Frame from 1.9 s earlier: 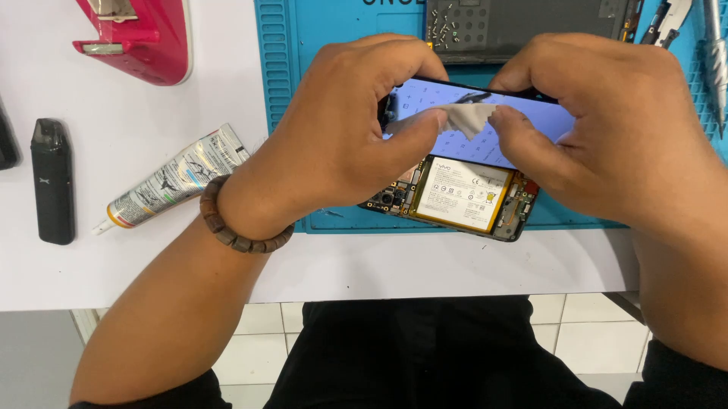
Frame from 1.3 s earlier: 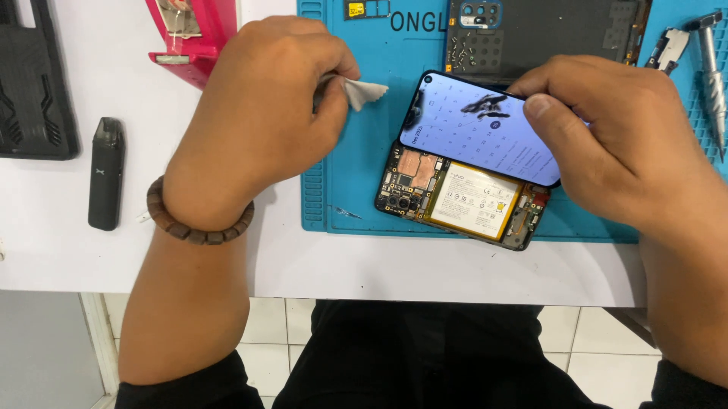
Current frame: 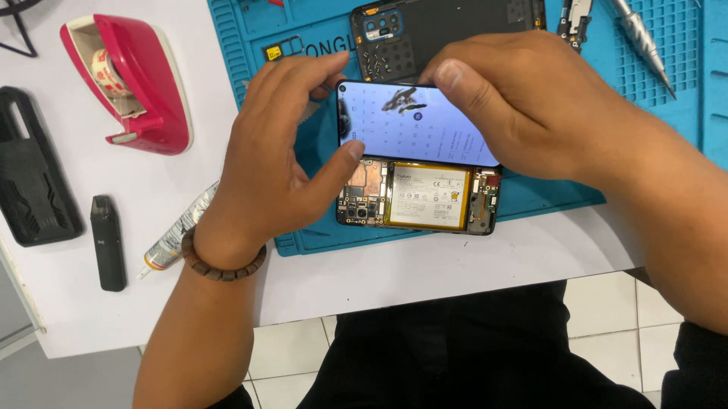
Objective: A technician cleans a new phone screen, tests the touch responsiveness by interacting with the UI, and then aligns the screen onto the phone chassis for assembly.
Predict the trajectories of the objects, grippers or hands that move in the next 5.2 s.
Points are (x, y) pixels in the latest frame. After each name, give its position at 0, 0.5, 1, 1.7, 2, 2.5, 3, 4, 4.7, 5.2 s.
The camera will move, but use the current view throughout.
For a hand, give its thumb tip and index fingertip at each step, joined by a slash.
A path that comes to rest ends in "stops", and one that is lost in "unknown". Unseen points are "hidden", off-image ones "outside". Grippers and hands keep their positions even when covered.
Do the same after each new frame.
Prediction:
left hand: (356, 141)/(345, 63) (390, 277)/(382, 245) (416, 289)/(389, 244) (401, 278)/(382, 249) (399, 278)/(381, 251) (402, 272)/(382, 246) stops
right hand: (445, 69)/(425, 94) (425, 89)/(436, 79) (441, 80)/(453, 68) (510, 200)/(514, 146) (507, 201)/(488, 124) (500, 219)/(477, 148) (488, 229)/(460, 152) (487, 215)/(467, 134) (484, 212)/(467, 134) (482, 211)/(465, 140)

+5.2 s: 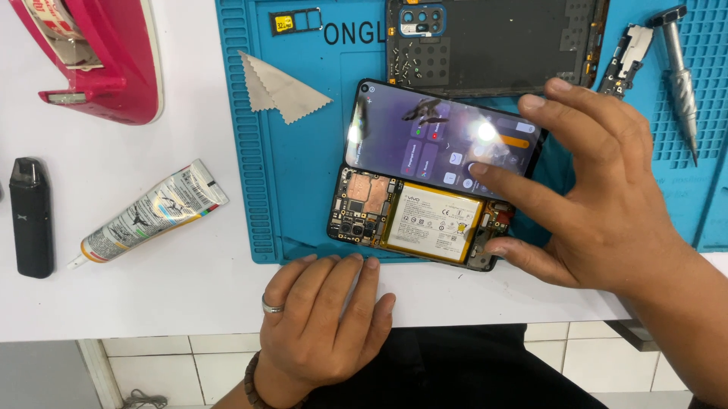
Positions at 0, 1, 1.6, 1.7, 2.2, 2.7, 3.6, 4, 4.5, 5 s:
right hand: (492, 252)/(486, 170) (462, 246)/(458, 148) (481, 221)/(471, 144) (468, 217)/(451, 148) (585, 155)/(562, 143) (572, 159)/(541, 160) (575, 158)/(549, 165) (549, 171)/(518, 147) (568, 178)/(536, 185) (564, 172)/(525, 173)

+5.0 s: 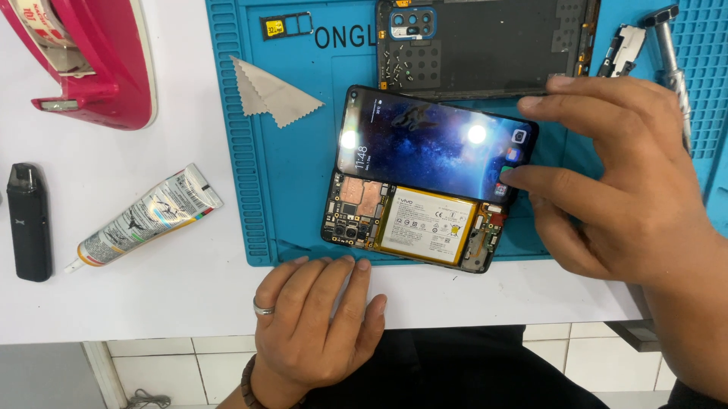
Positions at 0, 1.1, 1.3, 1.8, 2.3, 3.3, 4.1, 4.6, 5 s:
right hand: (554, 175)/(515, 177) (549, 188)/(523, 195) (538, 191)/(499, 180) (524, 215)/(508, 168) (500, 221)/(481, 169) (491, 219)/(482, 153) (549, 187)/(547, 147) (567, 159)/(555, 143) (597, 137)/(558, 147)

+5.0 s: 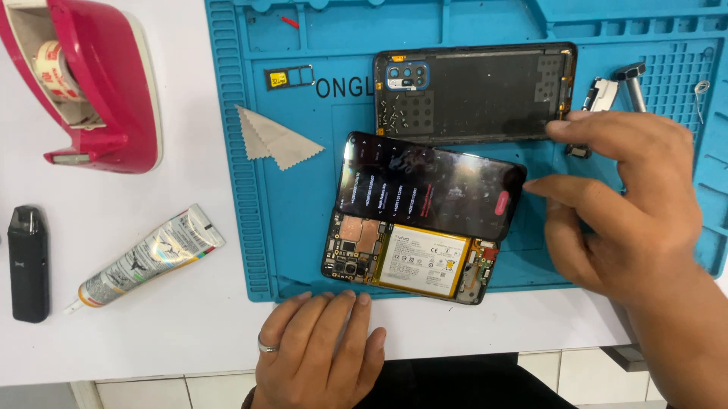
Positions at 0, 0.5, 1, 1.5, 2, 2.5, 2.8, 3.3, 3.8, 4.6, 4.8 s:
phone screen panel: (430, 186) (430, 186) (430, 186) (430, 186) (426, 187) (446, 205) (433, 220) (442, 209) stops
left hand: (382, 337)/(367, 304) (371, 338)/(366, 305) (359, 336)/(362, 310) (358, 325)/(358, 298) (384, 207)/(352, 131) (371, 207)/(365, 145) (392, 214)/(405, 207) (384, 215)/(407, 186) (397, 211)/(407, 174) stops
right hand: (572, 181)/(538, 189) (543, 203)/(525, 183) (546, 206)/(536, 193) (504, 205)/(514, 163) (448, 213)/(468, 139) (476, 198)/(476, 162) (458, 207)/(450, 186) (469, 198)/(469, 185) (455, 189)/(462, 185) (454, 190)/(456, 178) (450, 185)/(454, 179)

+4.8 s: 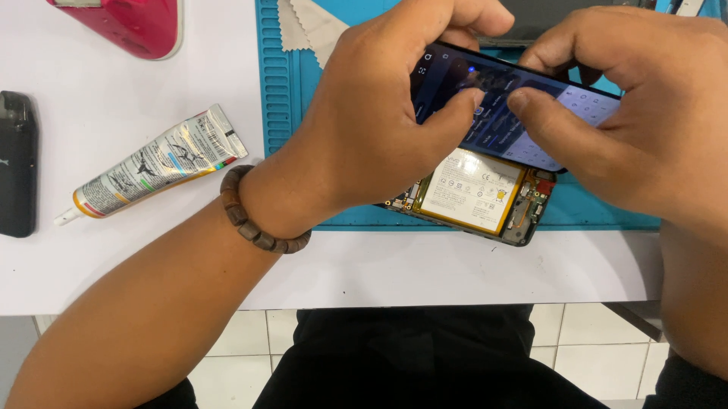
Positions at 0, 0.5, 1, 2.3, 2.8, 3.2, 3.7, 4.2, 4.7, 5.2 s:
left hand: (468, 92)/(498, 26) (471, 94)/(496, 23) (473, 98)/(496, 31) (475, 80)/(507, 11) (476, 80)/(509, 15) (480, 97)/(506, 17) (479, 95)/(506, 21) (481, 97)/(504, 26) (482, 94)/(504, 33) (484, 94)/(501, 33)
right hand: (521, 87)/(528, 78) (517, 86)/(528, 89) (514, 83)/(528, 92) (522, 65)/(534, 78) (521, 64)/(535, 84) (522, 91)/(529, 82) (516, 86)/(527, 93) (512, 90)/(525, 93) (515, 88)/(529, 94) (513, 89)/(530, 95)

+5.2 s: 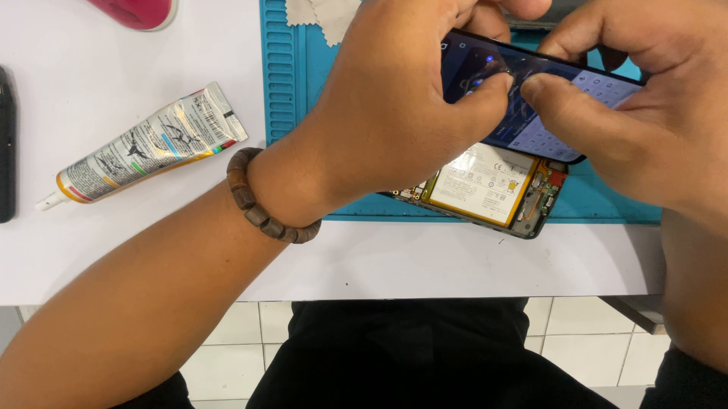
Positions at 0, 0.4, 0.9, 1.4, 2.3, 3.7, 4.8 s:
left hand: (505, 77)/(530, 9) (501, 78)/(533, 7) (502, 78)/(533, 11) (498, 86)/(492, 49) (500, 82)/(530, 18) (491, 67)/(487, 49) (489, 65)/(487, 46)
right hand: (529, 74)/(547, 82) (531, 72)/(545, 82) (528, 74)/(543, 81) (542, 89)/(549, 77) (530, 75)/(544, 80) (543, 66)/(558, 68) (545, 68)/(560, 68)

